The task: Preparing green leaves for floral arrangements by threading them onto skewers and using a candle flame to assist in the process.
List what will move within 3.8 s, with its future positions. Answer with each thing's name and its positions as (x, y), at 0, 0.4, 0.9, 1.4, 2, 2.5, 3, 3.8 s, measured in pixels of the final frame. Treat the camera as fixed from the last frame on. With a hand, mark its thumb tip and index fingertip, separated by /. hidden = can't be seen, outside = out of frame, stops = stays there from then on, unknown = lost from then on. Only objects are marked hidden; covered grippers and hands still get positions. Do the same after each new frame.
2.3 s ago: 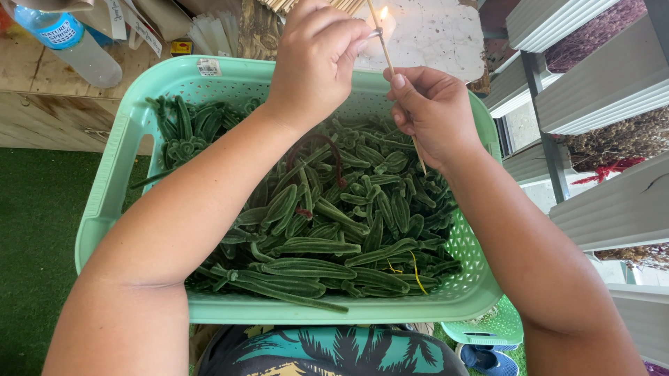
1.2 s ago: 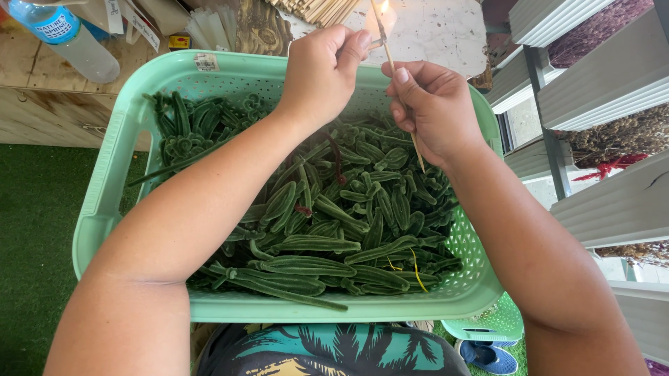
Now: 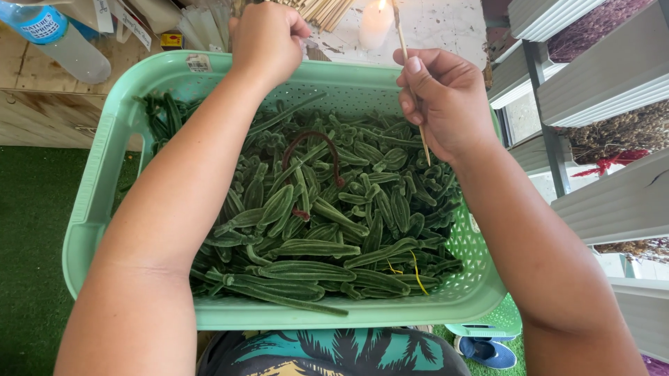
wooden skewer: (411, 81) (422, 80) (435, 77) (434, 75) (414, 81) (403, 67) (398, 57) hidden
fuzzy green leaf: hidden hidden hidden (401, 124) (363, 29) (356, 19) (375, 23) (364, 27)
left hand: (293, 39)/(307, 41) (294, 37)/(304, 23) (382, 145)/(385, 134) (394, 145)/(395, 132) (374, 48)/(380, 30) (368, 37)/(330, 28) (369, 22)/(341, 23) (376, 36)/(366, 21)
right hand: (409, 62)/(404, 66) (421, 53)/(413, 56) (437, 42)/(429, 48) (433, 45)/(426, 45) (406, 65)/(402, 63) (402, 66)/(393, 59) (402, 64)/(394, 58) (397, 57)/(412, 90)

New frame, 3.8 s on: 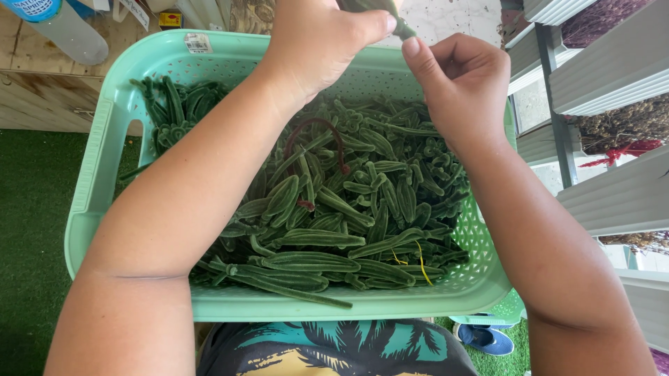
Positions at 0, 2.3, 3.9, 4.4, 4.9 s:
fuzzy green leaf: (374, 7) (403, 16) (383, 16) (383, 15) (389, 14)
left hand: (387, 17)/(376, 1) (385, 9)/(356, 32) (390, 20)/(370, 11) unknown
right hand: (409, 41)/(423, 77) (416, 37)/(437, 70) (412, 39)/(436, 84) (411, 36)/(438, 88) (421, 29)/(449, 86)

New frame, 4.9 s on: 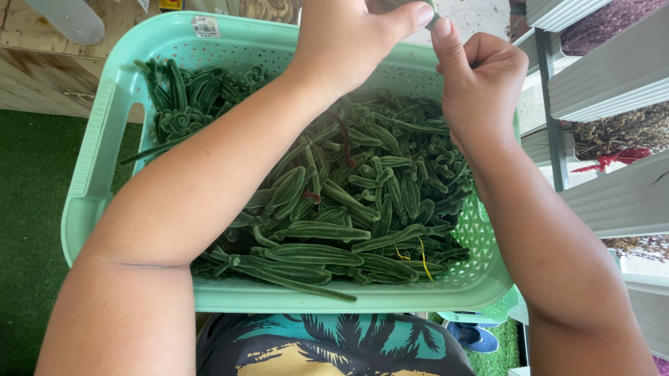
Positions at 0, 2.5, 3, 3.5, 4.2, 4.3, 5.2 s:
fuzzy green leaf: (410, 4) outside (484, 2) (483, 7) (482, 8) (483, 7) hidden
left hand: (421, 11)/outside outside unknown
right hand: (439, 22)/(462, 82) (487, 9)/(487, 61) (490, 9)/(471, 39) (484, 15)/(468, 38) (481, 19)/(467, 39) (483, 19)/(469, 38) (389, 81)/(391, 104)

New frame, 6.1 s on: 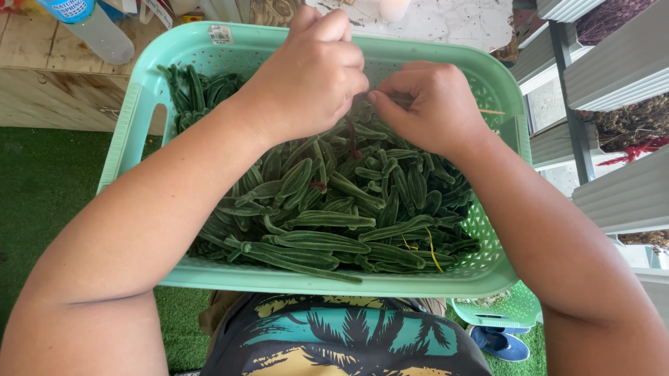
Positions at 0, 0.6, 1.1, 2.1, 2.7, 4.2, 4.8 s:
wooden skewer: (423, 106) (410, 106) (406, 109) hidden hidden hidden (399, 108)
fuzzy green leaf: hidden (337, 126) (324, 135) hidden hidden hidden hidden
left hand: (350, 83)/(345, 99) (355, 81)/(332, 108) (342, 80)/(335, 106) (349, 43)/(359, 60) (394, 110)/(407, 121) (346, 96)/(336, 79) (340, 99)/(333, 84)
right hand: (375, 95)/(392, 112) (370, 109)/(381, 119) (366, 113)/(373, 121) (467, 5)/(478, 56) (458, 16)/(449, 44) (379, 80)/(384, 92) (366, 96)/(364, 98)

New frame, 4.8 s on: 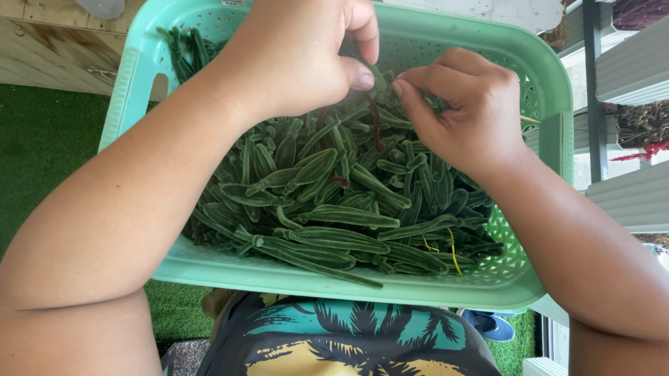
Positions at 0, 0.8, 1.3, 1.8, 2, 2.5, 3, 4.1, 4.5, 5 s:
wooden skewer: (439, 97) (422, 95) (422, 102) (419, 94) (417, 90) (412, 80) (441, 75) (442, 58) (440, 42) (446, 29)
fuzzy green leaf: hidden hidden hidden (400, 7) (380, 12) (387, 45) outside outside outside outside
fuzzy green leaf: (364, 65) (373, 67) (373, 60) outside outside (443, 31) outside outside outside outside
left hand: (371, 82)/(365, 63) (371, 73)/(362, 62) (372, 72)/(375, 49) outside (412, 9)/outside (399, 8)/outside (461, 49)/outside (432, 63)/(437, 63) (413, 49)/(413, 58) (403, 34)/(400, 47)
right hand: (402, 80)/(399, 82) (387, 93)/(407, 93) (383, 95)/(405, 101) (434, 44)/(449, 77) (429, 55)/(442, 78) (399, 85)/(387, 87) outside (441, 68)/(411, 79) (415, 78)/(387, 112) (461, 50)/(452, 15)

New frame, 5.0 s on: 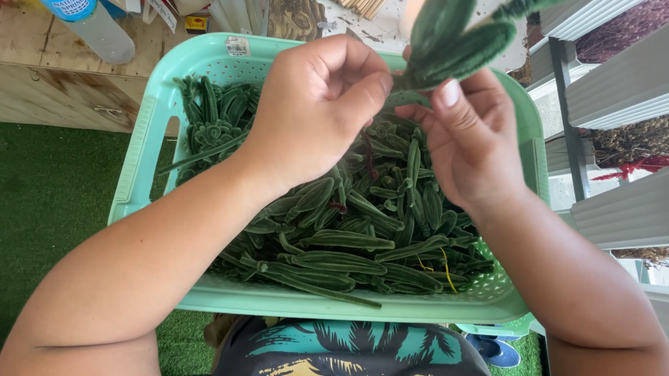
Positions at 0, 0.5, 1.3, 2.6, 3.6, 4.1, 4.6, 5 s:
wooden skewer: (423, 75) (405, 94) (428, 83) (407, 82) (406, 87) (398, 91) (406, 92) (408, 89)
fuzzy green leaf: (441, 25) (459, 42) (446, 48) (428, 44) (439, 52) (437, 53) (428, 60) (405, 61)
fuzzy green leaf: (470, 50) (475, 78) (466, 89) (461, 66) (466, 75) (463, 74) (459, 82) (449, 77)
left hand: (388, 80)/(386, 89) (405, 109)/(400, 87) (401, 97)/(398, 82) (396, 84)/(395, 76) (403, 93)/(370, 71) (395, 97)/(398, 83) (393, 101)/(396, 101) (391, 104)/(390, 111)
right hand: (436, 92)/(428, 64) (445, 73)/(457, 64) (426, 83)/(449, 70) (422, 92)/(430, 67) (425, 85)/(434, 69) (422, 82)/(433, 74) (412, 90)/(427, 88) (404, 88)/(416, 83)

